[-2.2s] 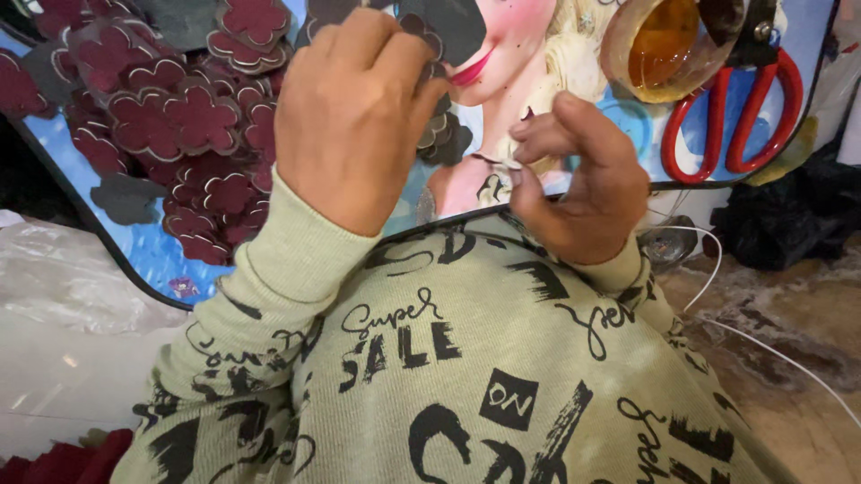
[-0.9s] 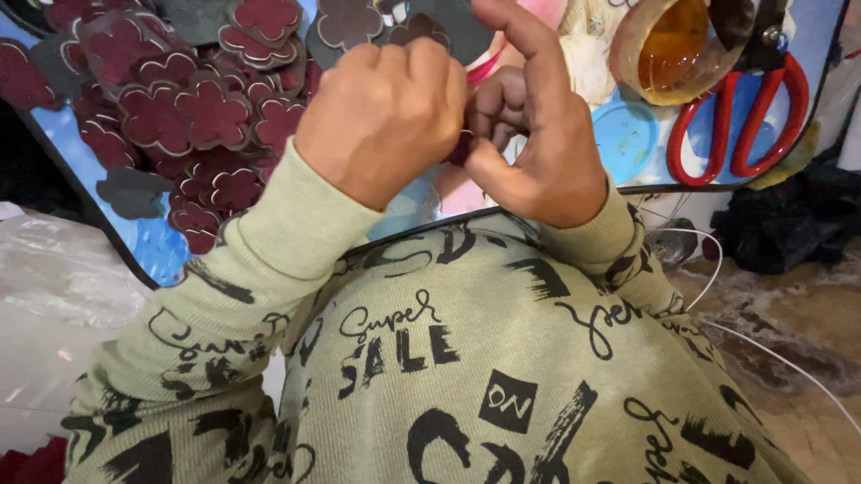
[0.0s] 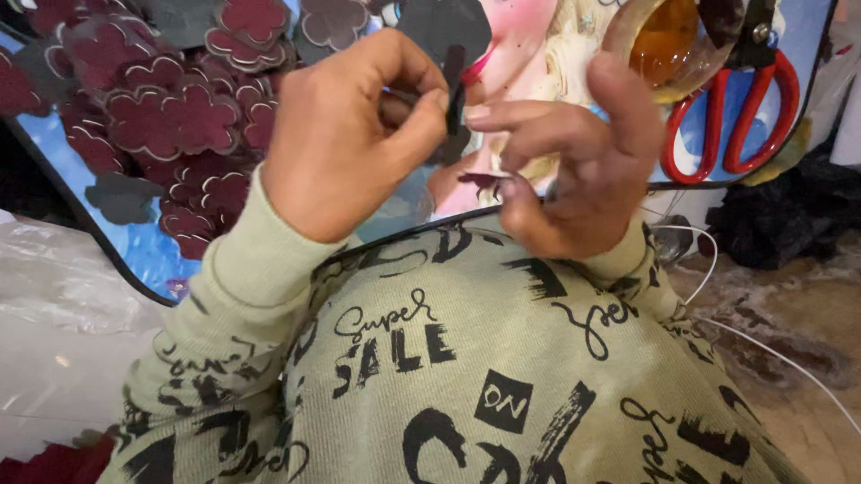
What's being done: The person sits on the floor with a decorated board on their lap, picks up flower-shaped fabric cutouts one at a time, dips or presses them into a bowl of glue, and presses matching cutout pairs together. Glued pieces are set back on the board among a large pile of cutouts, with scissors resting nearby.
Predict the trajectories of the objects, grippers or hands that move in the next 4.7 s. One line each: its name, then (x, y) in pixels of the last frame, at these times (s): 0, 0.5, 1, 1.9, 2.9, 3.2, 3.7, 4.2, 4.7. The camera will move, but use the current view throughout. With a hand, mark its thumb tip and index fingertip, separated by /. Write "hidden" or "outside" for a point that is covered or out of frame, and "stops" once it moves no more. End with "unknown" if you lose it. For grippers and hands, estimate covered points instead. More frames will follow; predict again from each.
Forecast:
maroon flower cutout with white back: (484, 181) (474, 163) (467, 164) (521, 146) (488, 164) (484, 154) (487, 138) (481, 142) (478, 146)
dark brown-grey fabric backing: (453, 83) (447, 69) (460, 78) (455, 87) (483, 153) (482, 147) (485, 132) (478, 135) (477, 140)
left hand: (440, 95)/(426, 87) (428, 88)/(417, 85) (447, 92)/(432, 86) (443, 113)/(431, 32) (448, 150)/(442, 33) (450, 142)/(438, 28) (485, 151)/(441, 11) (469, 149)/(430, 31) (472, 147)/(435, 26)
right hand: (502, 179)/(621, 58) (501, 159)/(549, 40) (492, 159)/(554, 36) (548, 149)/outside (524, 158)/(622, 19) (517, 147)/(613, 12) (517, 139)/(610, 11) (513, 143)/(600, 18) (515, 139)/(594, 17)

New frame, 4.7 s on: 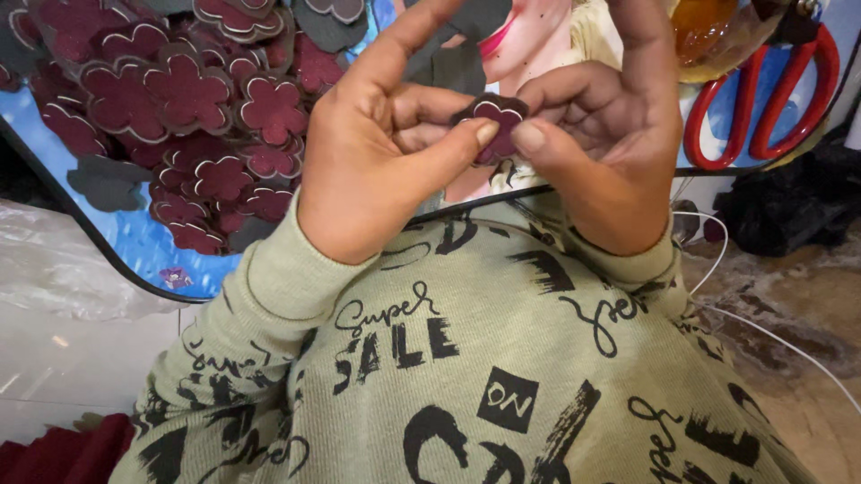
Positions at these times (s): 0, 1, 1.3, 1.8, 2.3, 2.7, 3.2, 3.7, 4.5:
maroon flower cutout with white back: (495, 130) (506, 133) (501, 134) outside stops
dark brown-grey fabric backing: (494, 124) (506, 127) (501, 128) outside stops
maroon flower cutout with white back: hidden hidden hidden hidden hidden hidden (487, 24) (484, 68) (524, 112)
left hand: (486, 130)/outside (490, 145)/outside (482, 147)/(455, 5) (269, 73)/outside unknown
right hand: (531, 122)/outside (523, 119)/outside (529, 115)/outside (677, 61)/(722, 19) (597, 82)/(651, 38) (580, 83)/(637, 33) (584, 90)/(643, 30) (591, 131)/(638, 98) (553, 143)/(522, 118)

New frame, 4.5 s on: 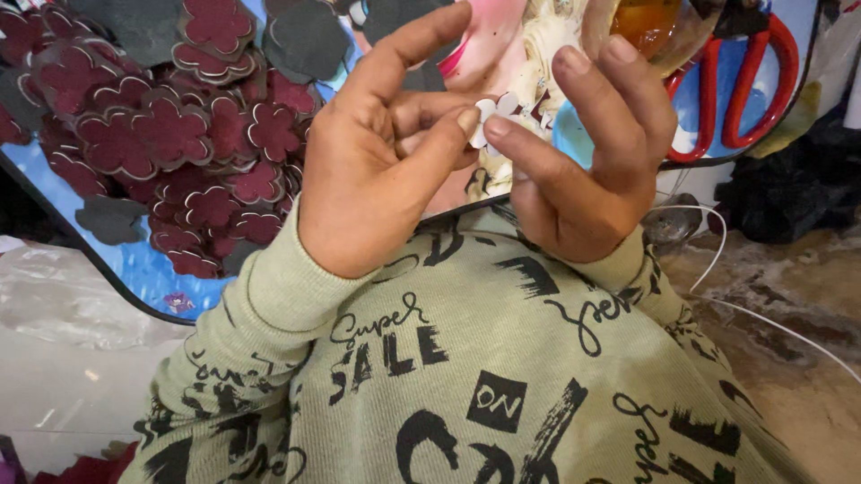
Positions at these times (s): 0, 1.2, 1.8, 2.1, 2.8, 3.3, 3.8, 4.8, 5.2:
maroon flower cutout with white back: (495, 121) (481, 166) (514, 132) (513, 131) (519, 141) (490, 144) (479, 151) (468, 135) (471, 146)
dark brown-grey fabric backing: hidden hidden hidden hidden (452, 58) (478, 135) (476, 143) (465, 130) (468, 140)
left hand: (467, 124)/(454, 25) (459, 152)/(458, 63) (450, 139)/(438, 101) (454, 72)/(438, 52) (417, 39)/(449, 13) (458, 130)/(493, 101) (446, 126)/(466, 58) (467, 137)/(444, 26) (477, 142)/(443, 28)
right hand: (529, 147)/(495, 126) (517, 152)/(572, 92) (542, 132)/(604, 66) (543, 132)/(602, 66) (548, 140)/(627, 36) (527, 135)/(579, 16) (515, 138)/(553, 16) (515, 139)/(565, 19) (497, 149)/(550, 29)

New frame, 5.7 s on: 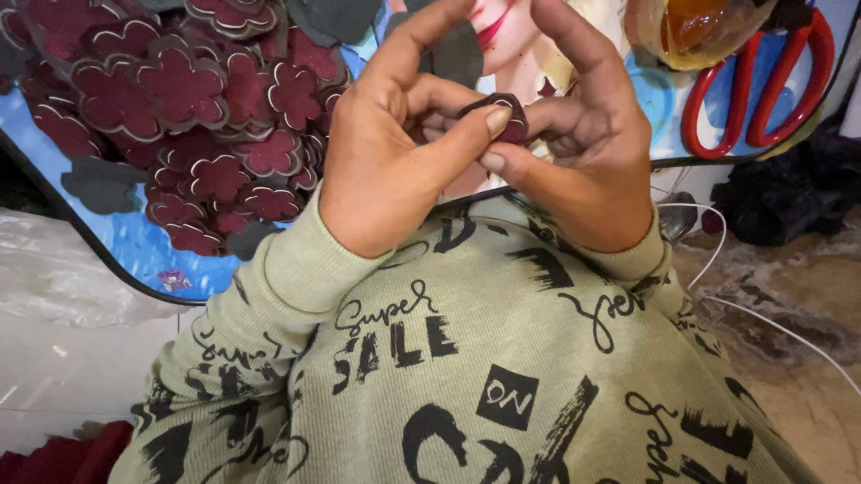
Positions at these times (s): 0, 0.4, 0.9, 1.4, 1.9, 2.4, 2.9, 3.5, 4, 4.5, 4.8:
maroon flower cutout with white back: (498, 121) (434, 120) hidden hidden hidden (236, 56) stops
dark brown-grey fabric backing: (495, 117) (434, 115) hidden hidden hidden (236, 59) stops
maroon flower cutout with white back: hidden hidden hidden hidden outside (444, 58) (507, 99) (511, 109) (493, 101) (501, 148) (534, 117)
left hand: (494, 121)/(459, 5) (416, 131)/outside (307, 68)/outside outside outside (415, 42)/outside (472, 120)/outside (476, 110)/outside (468, 105)/outside (445, 124)/(427, 8) (451, 115)/(462, 68)
right hand: (501, 157)/(562, 24) (509, 159)/outside (662, 79)/(718, 30) (605, 92)/(677, 31) (577, 75)/(646, 4) (603, 115)/(649, 61) (568, 168)/(564, 120) (544, 132)/(511, 114) (566, 153)/(547, 133) (529, 138)/(595, 93) (562, 113)/(640, 55)

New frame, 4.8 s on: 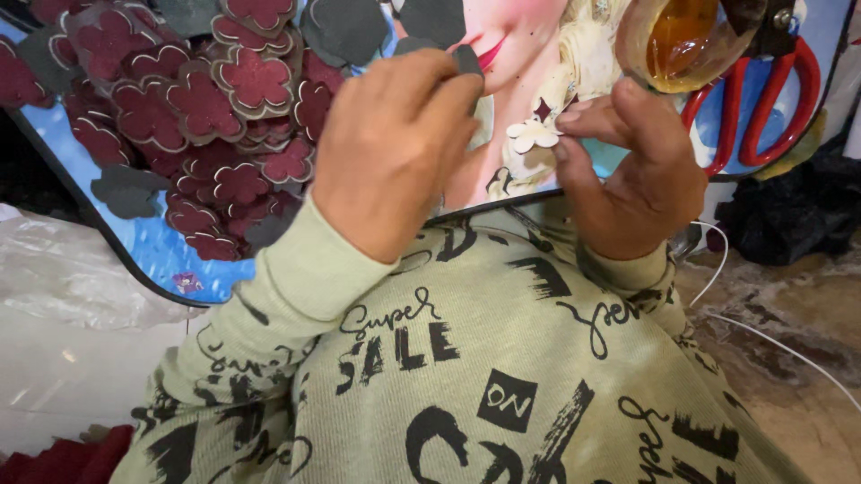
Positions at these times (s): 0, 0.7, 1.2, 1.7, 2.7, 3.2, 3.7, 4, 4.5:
maroon flower cutout with white back: (533, 134) (563, 123) (571, 123) (581, 150) (515, 158) (508, 160) (506, 155) (502, 157) (498, 158)
dark brown-grey fabric backing: (464, 65) (477, 78) (482, 70) (496, 148) (507, 151) (503, 155) (505, 151) (501, 152) (497, 154)
left hand: (454, 133)/(464, 89) (454, 119)/(461, 90) (471, 117)/(457, 100) (475, 121)/(475, 120) (479, 143)/(513, 131) (474, 135)/(504, 161) (494, 159)/(514, 143) (490, 159)/(507, 143) (484, 156)/(497, 138)
right hand: (561, 132)/(631, 78) (600, 132)/(699, 46) (608, 128)/(710, 40) (601, 139)/(687, 27) (541, 144)/(608, 25) (530, 145)/(590, 26) (526, 142)/(591, 24) (523, 144)/(585, 26) (557, 135)/(604, 35)

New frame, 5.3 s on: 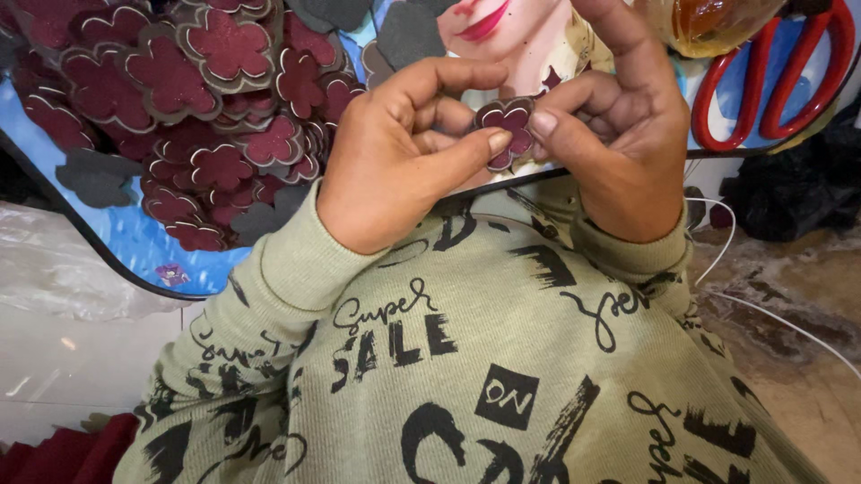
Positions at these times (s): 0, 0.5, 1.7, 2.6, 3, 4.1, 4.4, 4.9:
maroon flower cutout with white back: (507, 133) (506, 134) (524, 102) (527, 112) (527, 108) (478, 170) (457, 170) (407, 165)
dark brown-grey fabric backing: (507, 130) (506, 131) (524, 96) (529, 107) (527, 103) (478, 167) (455, 164) (402, 163)
left hand: (497, 142)/(501, 75) (493, 143)/(495, 72) (493, 117)/(464, 1) (498, 131)/(460, 11) (508, 148)/(478, 18) (468, 192)/(432, 67) (425, 216)/(379, 119) (308, 204)/(243, 132)
right hand: (542, 115)/outside (536, 116)/outside (537, 111)/outside (533, 101)/outside (540, 101)/outside (505, 142)/outside (462, 154)/outside (431, 137)/outside

